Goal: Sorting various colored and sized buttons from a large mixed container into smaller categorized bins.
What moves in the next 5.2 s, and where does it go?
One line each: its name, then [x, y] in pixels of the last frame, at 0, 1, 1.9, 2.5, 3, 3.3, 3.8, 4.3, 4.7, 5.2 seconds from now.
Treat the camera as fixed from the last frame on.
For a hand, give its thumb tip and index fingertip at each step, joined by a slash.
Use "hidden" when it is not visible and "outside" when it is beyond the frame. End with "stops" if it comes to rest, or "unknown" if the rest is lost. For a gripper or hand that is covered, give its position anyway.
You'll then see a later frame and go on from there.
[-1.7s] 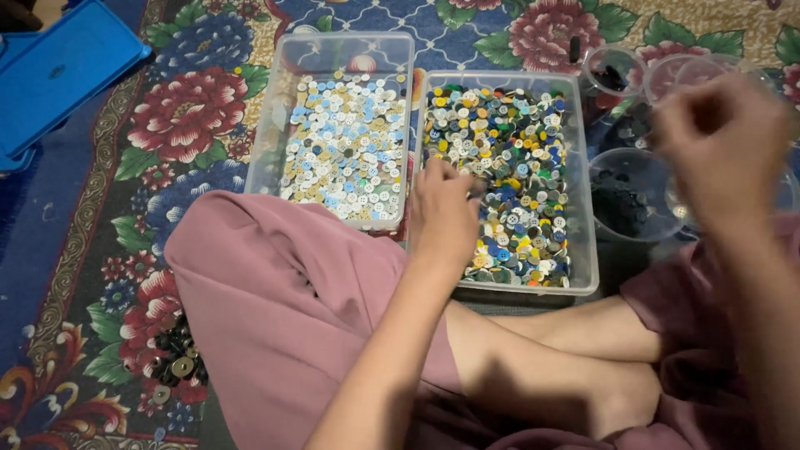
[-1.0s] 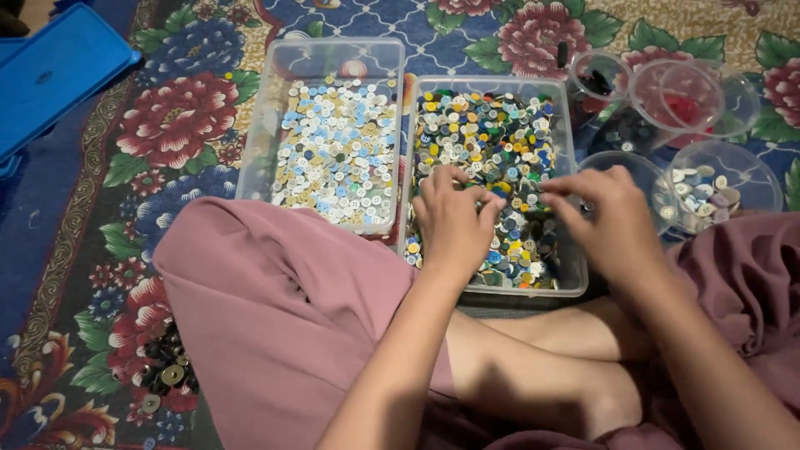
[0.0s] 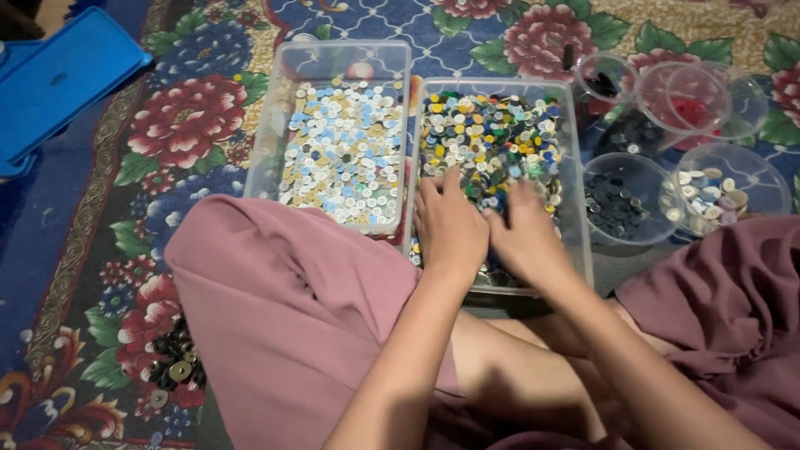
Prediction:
left hand: [470, 208]/[456, 173] [448, 207]/[448, 172] [484, 222]/[481, 192] [453, 219]/[446, 180] [462, 234]/[452, 209] [464, 230]/[453, 207] [462, 228]/[452, 206] [465, 227]/[453, 207] stops
right hand: [485, 210]/[510, 187] [508, 208]/[512, 194] [538, 180]/[546, 187] [556, 177]/[551, 184] [514, 230]/[510, 213] [512, 229]/[512, 224] [516, 232]/[513, 224] [500, 230]/[507, 233] [522, 208]/[517, 206] [508, 236]/[507, 222]

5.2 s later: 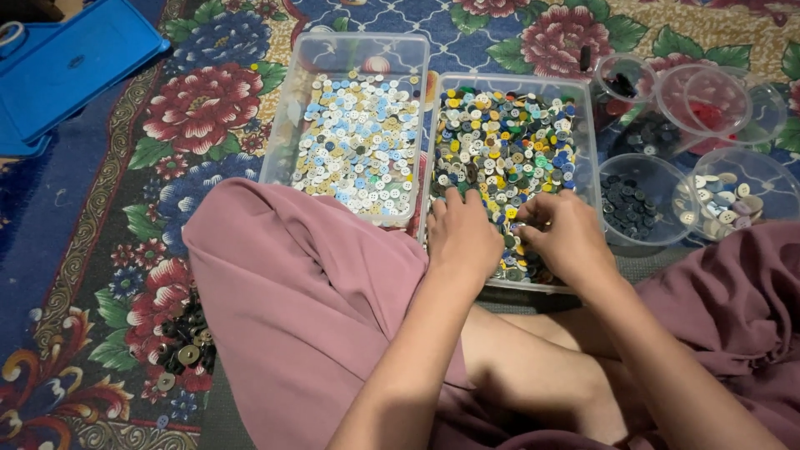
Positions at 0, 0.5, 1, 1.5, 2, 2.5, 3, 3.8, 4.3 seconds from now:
left hand: [485, 226]/[470, 203] [485, 225]/[471, 205] [497, 256]/[499, 224] [476, 213]/[480, 186] [491, 229]/[494, 213] [496, 237]/[499, 224] [503, 239]/[501, 227] [497, 237]/[496, 232] [480, 233]/[474, 236]
right hand: [524, 234]/[523, 221] [517, 235]/[516, 232] [712, 87]/[717, 77] [578, 230]/[568, 224] [591, 223]/[585, 212] [555, 262]/[557, 257] [575, 211]/[574, 218] [586, 198]/[575, 193] [524, 240]/[542, 257]

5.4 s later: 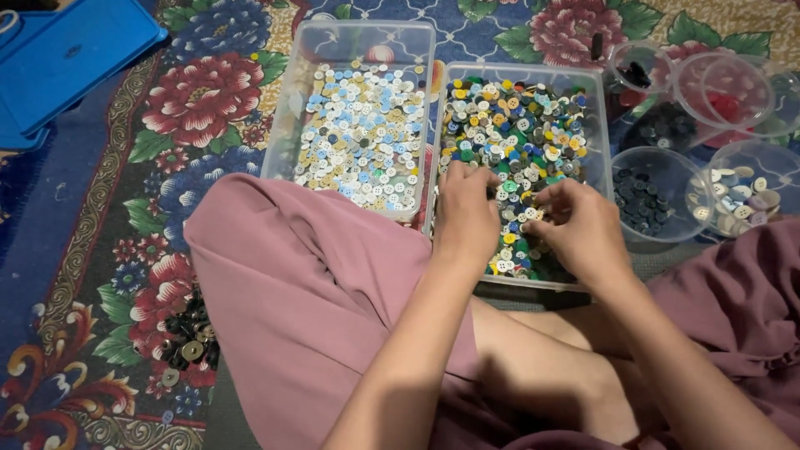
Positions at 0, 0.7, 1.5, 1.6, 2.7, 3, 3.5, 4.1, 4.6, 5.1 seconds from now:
left hand: [488, 205]/[495, 187] [492, 221]/[494, 217] [549, 214]/[545, 210] [557, 217]/[545, 215] [526, 225]/[521, 227] [524, 218]/[518, 227] [649, 120]/[644, 118] [494, 214]/[486, 173] [477, 209]/[484, 174] [518, 202]/[514, 185]
right hand: [528, 230]/[538, 202] [546, 205]/[545, 197] [582, 209]/[577, 185] [574, 214]/[566, 199] [567, 236]/[570, 227] [561, 239]/[565, 228] [721, 126]/[728, 129] [559, 183]/[562, 161] [546, 212]/[565, 177] [539, 205]/[548, 191]

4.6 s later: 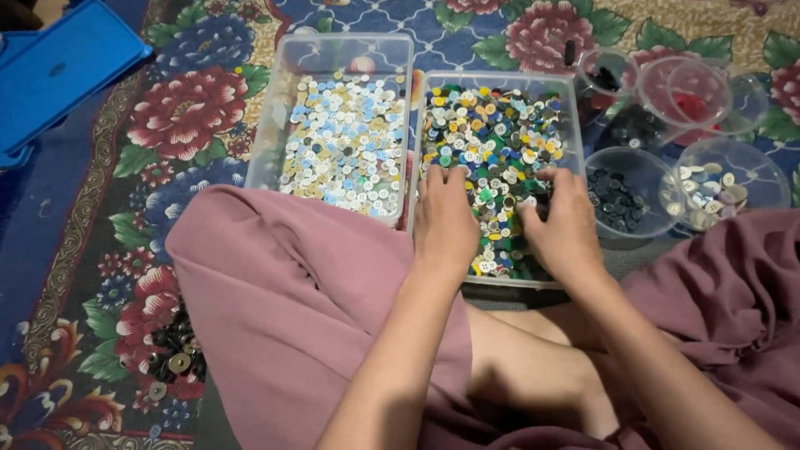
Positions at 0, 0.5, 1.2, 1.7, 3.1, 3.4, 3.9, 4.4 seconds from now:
left hand: [457, 208]/[462, 175] [496, 200]/[492, 185] [488, 178]/[483, 188] [467, 178]/[479, 179] [476, 153]/[471, 139] [447, 189]/[445, 144] [451, 161]/[451, 158] [443, 167]/[445, 162]
right hand: [524, 210]/[540, 176] [516, 203]/[525, 190] [515, 217]/[516, 202] [530, 188]/[527, 183] [549, 168]/[531, 165] [549, 184]/[557, 150] [524, 200]/[524, 190] [536, 201]/[544, 173]

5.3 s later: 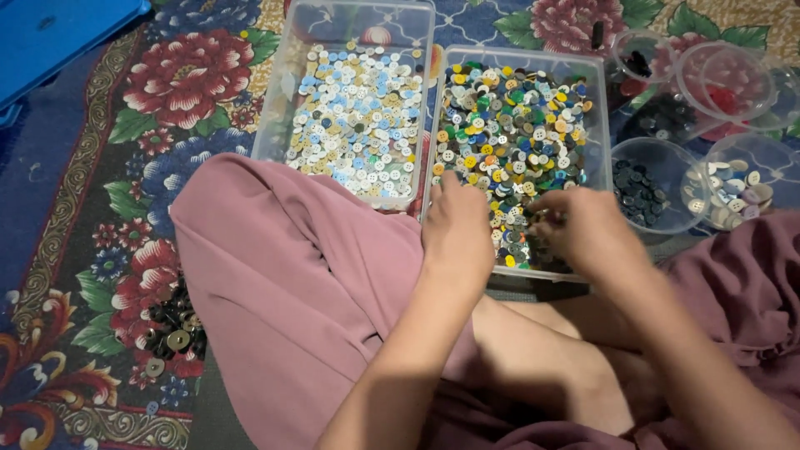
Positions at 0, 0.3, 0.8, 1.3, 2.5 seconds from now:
dark round button: hidden hidden [551, 183] [616, 161] hidden
left hand: [461, 234]/[466, 212] [461, 238]/[469, 223] [465, 230]/[470, 232] [465, 219]/[472, 220] [479, 184]/[485, 144]
right hand: [541, 234]/[532, 216] [532, 227]/[530, 218] [567, 180]/[555, 171] [623, 164]/[622, 153] [586, 162]/[574, 147]

